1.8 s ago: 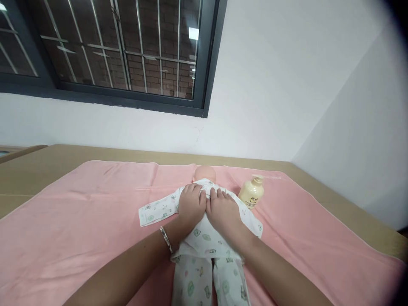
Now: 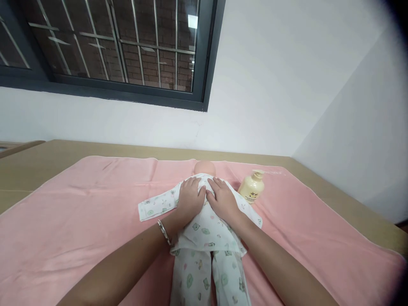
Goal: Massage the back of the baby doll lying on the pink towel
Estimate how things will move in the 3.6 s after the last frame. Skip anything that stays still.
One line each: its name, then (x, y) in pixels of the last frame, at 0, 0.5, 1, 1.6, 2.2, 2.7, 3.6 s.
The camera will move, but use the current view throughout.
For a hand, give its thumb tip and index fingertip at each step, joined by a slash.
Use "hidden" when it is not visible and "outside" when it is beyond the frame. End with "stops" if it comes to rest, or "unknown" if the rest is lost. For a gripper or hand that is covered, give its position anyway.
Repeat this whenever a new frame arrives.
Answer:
left hand: (202, 186)/(202, 180) (202, 186)/(202, 180) (201, 187)/(202, 179) (202, 187)/(203, 180) (203, 188)/(203, 182) (203, 189)/(205, 186) (192, 185)/(192, 174)

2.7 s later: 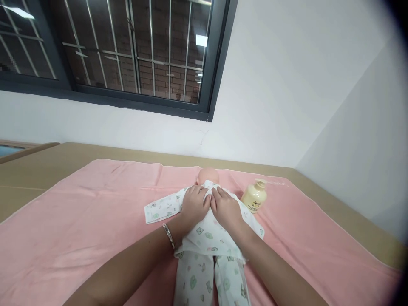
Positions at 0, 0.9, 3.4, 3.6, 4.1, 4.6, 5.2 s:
baby doll in white patterned pajamas: (211, 234) (209, 232) (211, 213) (212, 213) (210, 219) (212, 232) (212, 232)
left hand: (208, 195)/(209, 193) (197, 191)/(198, 180) (198, 195)/(202, 188) (198, 195)/(202, 188) (202, 195)/(206, 188) (238, 169)/(248, 179) (233, 185)/(242, 188)

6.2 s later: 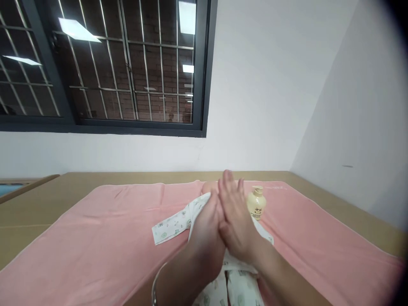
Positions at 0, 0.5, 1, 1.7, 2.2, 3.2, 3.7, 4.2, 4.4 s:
right hand: (220, 219)/(222, 179) (234, 261)/(229, 201) (211, 297)/(210, 208) (215, 204)/(215, 195) (210, 217)/(203, 203) (215, 206)/(216, 195) (217, 207)/(222, 207) (215, 204)/(217, 197) (215, 204)/(215, 196)

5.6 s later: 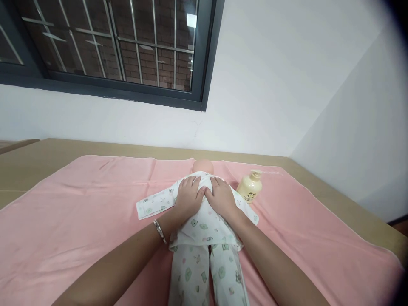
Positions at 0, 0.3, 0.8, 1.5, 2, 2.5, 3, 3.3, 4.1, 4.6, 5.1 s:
left hand: (202, 187)/(202, 179) (205, 188)/(208, 182) (200, 187)/(202, 179) (199, 188)/(198, 178) (200, 187)/(197, 178) (200, 187)/(198, 179) (200, 188)/(201, 178) (200, 188)/(196, 178) (200, 189)/(200, 187) (200, 189)/(201, 188) (202, 189)/(205, 180)

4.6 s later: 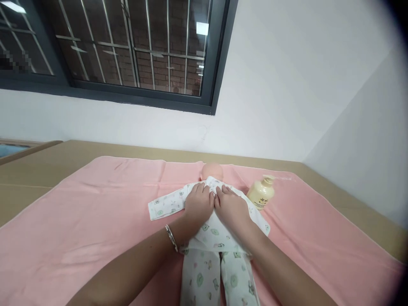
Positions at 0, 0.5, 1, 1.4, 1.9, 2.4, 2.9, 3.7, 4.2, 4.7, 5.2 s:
left hand: (210, 192)/(210, 191) (211, 191)/(214, 182) (209, 192)/(211, 188) (209, 191)/(209, 181) (209, 191)/(208, 181) (206, 193)/(203, 177) (206, 192)/(203, 177) (207, 189)/(208, 181) (255, 206)/(247, 185) (248, 167)/(253, 166) (230, 183)/(237, 184)
right hand: (217, 194)/(216, 187) (216, 192)/(215, 179) (216, 194)/(219, 184) (215, 193)/(217, 181) (215, 193)/(216, 181) (213, 196)/(209, 185) (215, 190)/(212, 179) (223, 212)/(214, 193) (277, 179)/(274, 169) (264, 177)/(256, 180) (259, 172)/(256, 179)

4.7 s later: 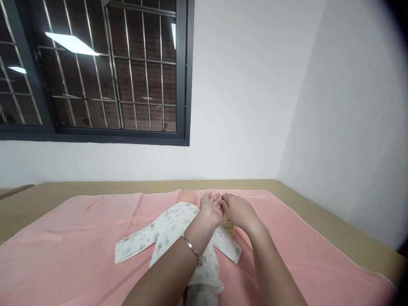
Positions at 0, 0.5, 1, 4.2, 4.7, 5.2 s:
left hand: (213, 193)/(219, 191) (194, 210)/(203, 211) (172, 206)/(184, 204) (145, 203)/(164, 192) (142, 201)/(164, 190) (154, 198)/(162, 191)

